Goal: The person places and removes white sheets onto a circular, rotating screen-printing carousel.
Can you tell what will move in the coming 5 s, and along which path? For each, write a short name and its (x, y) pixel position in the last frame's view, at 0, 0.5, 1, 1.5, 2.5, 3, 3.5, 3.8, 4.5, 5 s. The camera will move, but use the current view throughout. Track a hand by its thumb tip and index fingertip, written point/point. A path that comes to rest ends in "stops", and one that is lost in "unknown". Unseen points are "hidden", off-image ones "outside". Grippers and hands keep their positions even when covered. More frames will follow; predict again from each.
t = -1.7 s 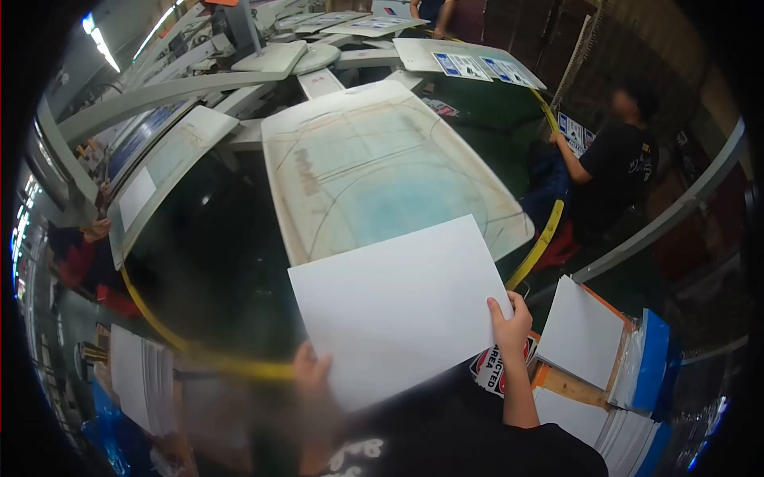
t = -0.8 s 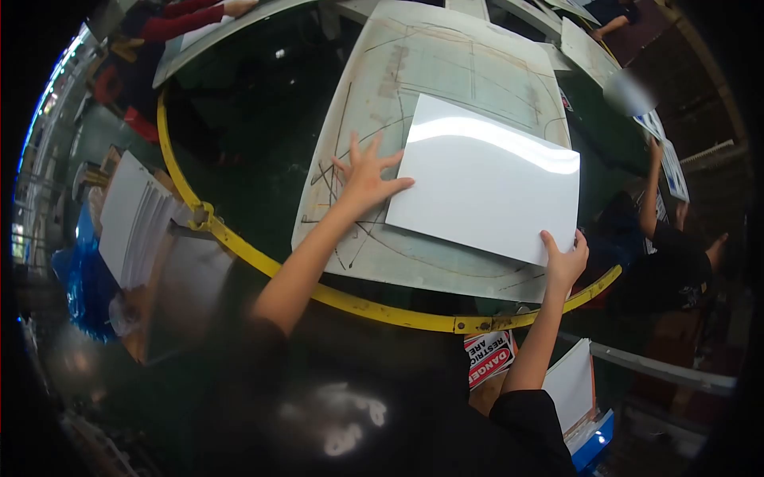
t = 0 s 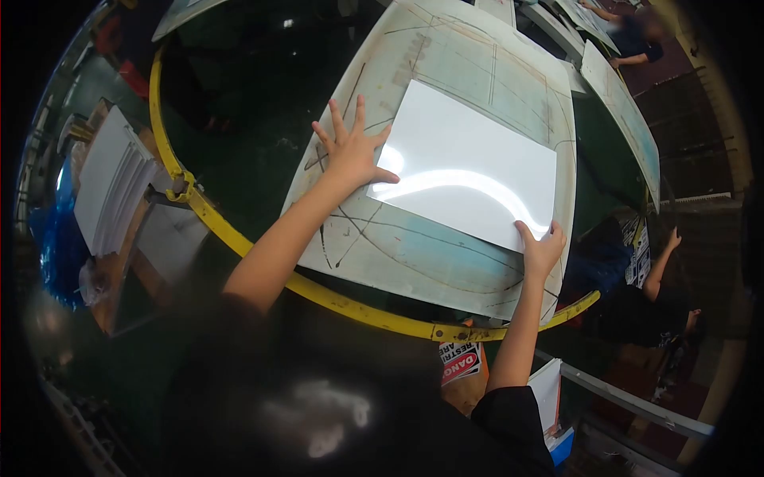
white glossy sheet: (469, 165) (471, 165) (478, 175) (504, 226) stops
white glossy sheet: (546, 394) (546, 394) (546, 394) (546, 394) (534, 429) (569, 449) (557, 392) (510, 374) (469, 324) (487, 186)
left hand: (395, 184)/(388, 134) (395, 185)/(389, 144) (395, 186)/(390, 142) (527, 351)/(549, 297) outside outside/(540, 456) (489, 436)/(504, 406) (418, 384)/(438, 363) (377, 324)/(380, 295) (400, 209)/(397, 143)
right hand: (520, 224)/(553, 223) (516, 220)/(551, 220) (518, 225)/(551, 223) (532, 311)/(550, 298) (512, 436)/(528, 429) outside unknown

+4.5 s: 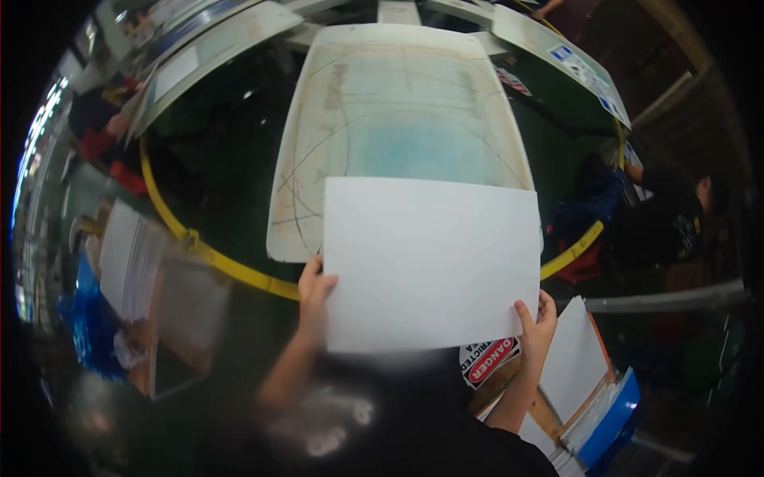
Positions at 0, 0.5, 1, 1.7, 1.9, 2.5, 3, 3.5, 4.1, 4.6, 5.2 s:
white glossy sheet: (430, 265) (406, 152) (390, 146) (387, 148) (387, 149) (383, 147) (394, 149) (421, 157) stops
white glossy sheet: (574, 355) (574, 355) (574, 355) (574, 355) (574, 355) (574, 355) (574, 355) (574, 355) (573, 364) (604, 375) (523, 270)
left hand: (333, 273)/(335, 253) (341, 191)/(326, 148) (335, 188)/(323, 139) (338, 188)/(322, 141) (338, 188)/(322, 145) (337, 186)/(322, 146) (334, 177)/(333, 142) (372, 340)/(375, 325) (390, 340)/(388, 327) (421, 358)/(422, 344) (453, 359)/(466, 348)
right hand: (520, 301)/(535, 289) (480, 188)/(512, 176) (467, 181)/(490, 167) (461, 182)/(488, 166) (462, 182)/(489, 166) (450, 182)/(479, 165) (468, 202)/(476, 181) (519, 379)/(537, 346) (535, 378)/(548, 361) (581, 417)/(597, 400) (487, 412)/(500, 394)

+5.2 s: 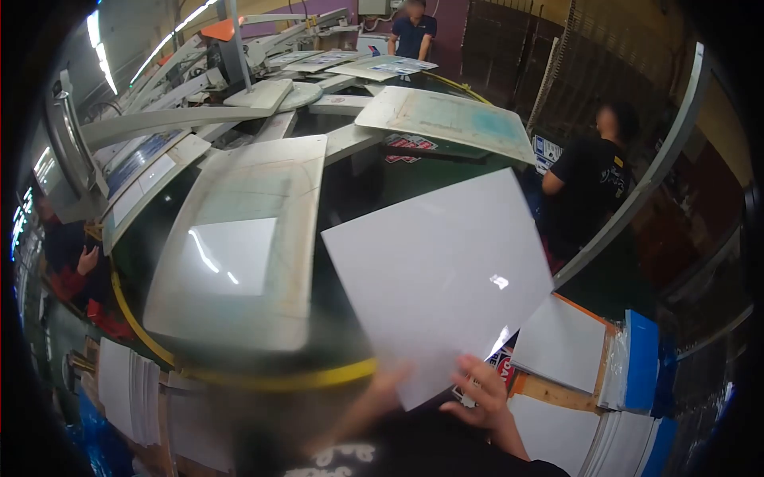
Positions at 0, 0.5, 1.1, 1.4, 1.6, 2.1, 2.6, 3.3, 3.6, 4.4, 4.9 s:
white glossy sheet: (439, 280) (376, 318) (372, 249) (335, 227) (327, 230) (324, 234) (323, 236) (326, 239) stops
left hand: (411, 368)/(421, 359) (312, 369)/(318, 367) (322, 295)/(298, 271) (297, 278)/(274, 252) (289, 278)/(269, 254) (288, 280)/(269, 257) (288, 279)/(270, 261) (285, 280)/(268, 261) (286, 278)/(269, 258) (371, 360)/(381, 355) (395, 412)/(413, 398)
right hand: (454, 393)/(457, 374) (476, 331)/(483, 318) (432, 265)/(459, 241) (386, 237)/(417, 216) (372, 238)/(404, 215) unknown

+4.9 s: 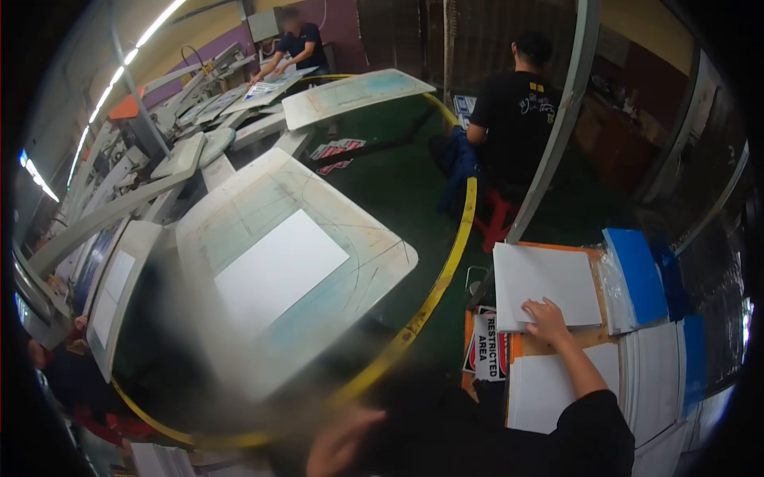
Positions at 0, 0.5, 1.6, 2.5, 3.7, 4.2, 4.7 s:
white glossy sheet: (546, 286) (674, 270) (459, 214) (264, 270) (260, 277) (264, 273) (267, 273)
left hand: (369, 430)/(377, 415) outside (408, 333)/(408, 301) (247, 324)/(228, 313) (245, 328)/(229, 318) (244, 327)/(226, 311) (344, 386)/(332, 371)
right hand: (534, 322)/(524, 304) (661, 337)/(663, 331) (439, 343)/(470, 295) (312, 257)/(330, 227) (309, 267)/(327, 236) (336, 270)/(338, 253) (506, 337)/(508, 301)

